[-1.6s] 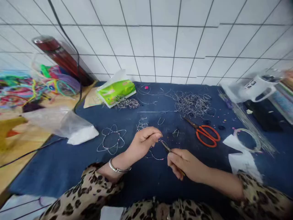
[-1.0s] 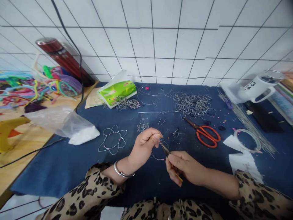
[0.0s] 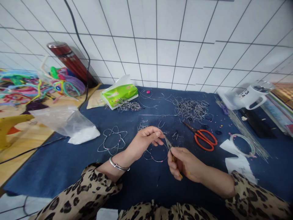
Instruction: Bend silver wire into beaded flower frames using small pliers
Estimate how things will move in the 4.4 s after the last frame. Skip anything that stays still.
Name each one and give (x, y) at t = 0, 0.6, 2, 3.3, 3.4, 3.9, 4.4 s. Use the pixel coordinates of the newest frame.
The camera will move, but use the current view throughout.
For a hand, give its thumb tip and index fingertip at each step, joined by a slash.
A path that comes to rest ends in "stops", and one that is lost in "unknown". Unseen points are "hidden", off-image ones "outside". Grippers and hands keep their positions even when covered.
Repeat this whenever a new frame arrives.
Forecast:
small yellow-handled pliers: (173, 155) (172, 156) (190, 158) stops
left hand: (160, 132)/(162, 134) (163, 136)/(164, 141) (159, 135)/(159, 140) (154, 141)/(154, 142) (154, 140)/(154, 142) (153, 139)/(154, 139) (155, 141)/(159, 140)
right hand: (173, 148)/(172, 160) (171, 149)/(170, 161) (162, 135)/(160, 136) (162, 137)/(162, 139) (162, 137)/(162, 139) (165, 132)/(164, 133) (165, 133)/(164, 135)

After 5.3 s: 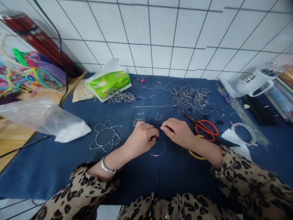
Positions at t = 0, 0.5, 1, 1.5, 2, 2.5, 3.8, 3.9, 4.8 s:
silver wire ring with pink beads: (157, 145) (158, 143) (159, 145) (159, 146) (159, 147) (156, 146) (162, 147) (163, 146) (160, 146)
U-shaped silver wire petal: (160, 129) (160, 128) (159, 132) (158, 134) (158, 135) (158, 135) (159, 131) stops
left hand: (153, 136)/(158, 138) (152, 136)/(159, 132) (154, 136)/(160, 130) (154, 136)/(159, 131) (155, 138)/(159, 132) (154, 137)/(158, 135) (161, 133)/(163, 135) (160, 133)/(162, 136) (163, 134)/(164, 129)
right hand: (164, 127)/(163, 129) (165, 126)/(164, 129) (162, 131)/(162, 133) (161, 133)/(162, 134) (161, 135)/(163, 136) (161, 135)/(161, 136) (163, 131)/(163, 131) (162, 131)/(163, 130) (164, 129)/(165, 126)

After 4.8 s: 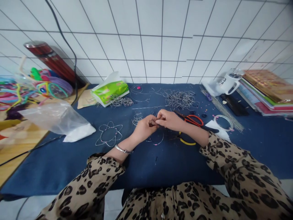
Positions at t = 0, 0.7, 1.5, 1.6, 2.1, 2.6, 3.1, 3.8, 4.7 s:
small yellow-handled pliers: (181, 138) (180, 137) (177, 131) (176, 130) (174, 131) (173, 133) stops
U-shaped silver wire petal: (155, 122) (161, 128) (162, 128) (162, 128) (163, 129) stops
left hand: (158, 126)/(158, 123) (161, 127)/(161, 127) (161, 127)/(163, 127) (161, 127)/(163, 127) (162, 127)/(162, 129) (162, 128)/(162, 130) (162, 128)/(163, 130) (160, 129)/(162, 130) (161, 130)/(161, 131)
right hand: (158, 121)/(159, 119) (184, 142)/(180, 131) (178, 135)/(178, 129) (176, 135)/(178, 129) (175, 136)/(176, 128) (173, 137)/(175, 130) (174, 137)/(175, 131) stops

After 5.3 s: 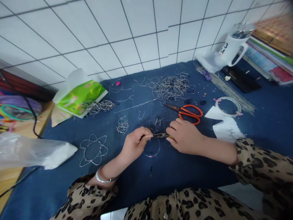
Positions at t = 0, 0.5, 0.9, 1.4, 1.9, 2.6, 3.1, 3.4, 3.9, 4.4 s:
left hand: (151, 135)/(151, 138) (151, 136)/(152, 139) (151, 139)/(154, 142) (150, 135)/(151, 137) (150, 137)/(152, 139) (147, 138)/(150, 139) (148, 145)/(153, 146) (149, 146)/(153, 146) (151, 147)/(154, 148) (148, 143)/(152, 143)

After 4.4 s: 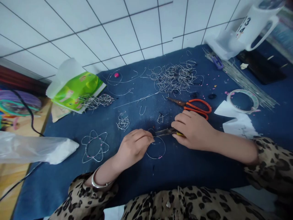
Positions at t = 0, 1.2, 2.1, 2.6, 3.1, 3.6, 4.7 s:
silver wire ring with pink beads: (156, 147) (149, 150) (150, 148) (150, 150) (150, 150) (155, 148) (157, 151)
U-shaped silver wire petal: (151, 134) hidden hidden hidden hidden (146, 161) (152, 167)
left hand: (150, 141)/(154, 142) (147, 136)/(148, 137) (147, 136)/(148, 138) (147, 135)/(146, 139) (146, 136)/(144, 140) (148, 139)/(148, 141) (149, 139)/(151, 141)
right hand: (175, 134)/(175, 128) (168, 139)/(170, 138) (162, 152)/(170, 139) (161, 152)/(172, 150) (160, 149)/(165, 150) (164, 139)/(162, 139) (160, 139)/(158, 140)

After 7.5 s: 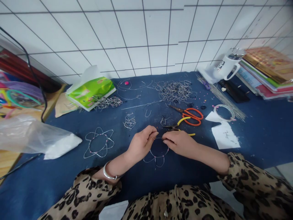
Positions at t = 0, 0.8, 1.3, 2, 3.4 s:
small yellow-handled pliers: (179, 126) (179, 126) (177, 130) (174, 135) (163, 131)
silver wire ring with pink beads: (159, 147) (157, 148) (150, 142) (149, 142) (151, 139)
U-shaped silver wire petal: (160, 162) (156, 163) (150, 156) (150, 155) (153, 151)
left hand: (156, 133)/(156, 136) (156, 132)/(156, 133) (146, 126)/(147, 128) (147, 128)/(146, 128) (146, 129)/(145, 129)
right hand: (165, 141)/(163, 141) (170, 139)/(168, 135) (181, 133)/(176, 126) (176, 137)/(169, 130) (164, 134)/(164, 127)

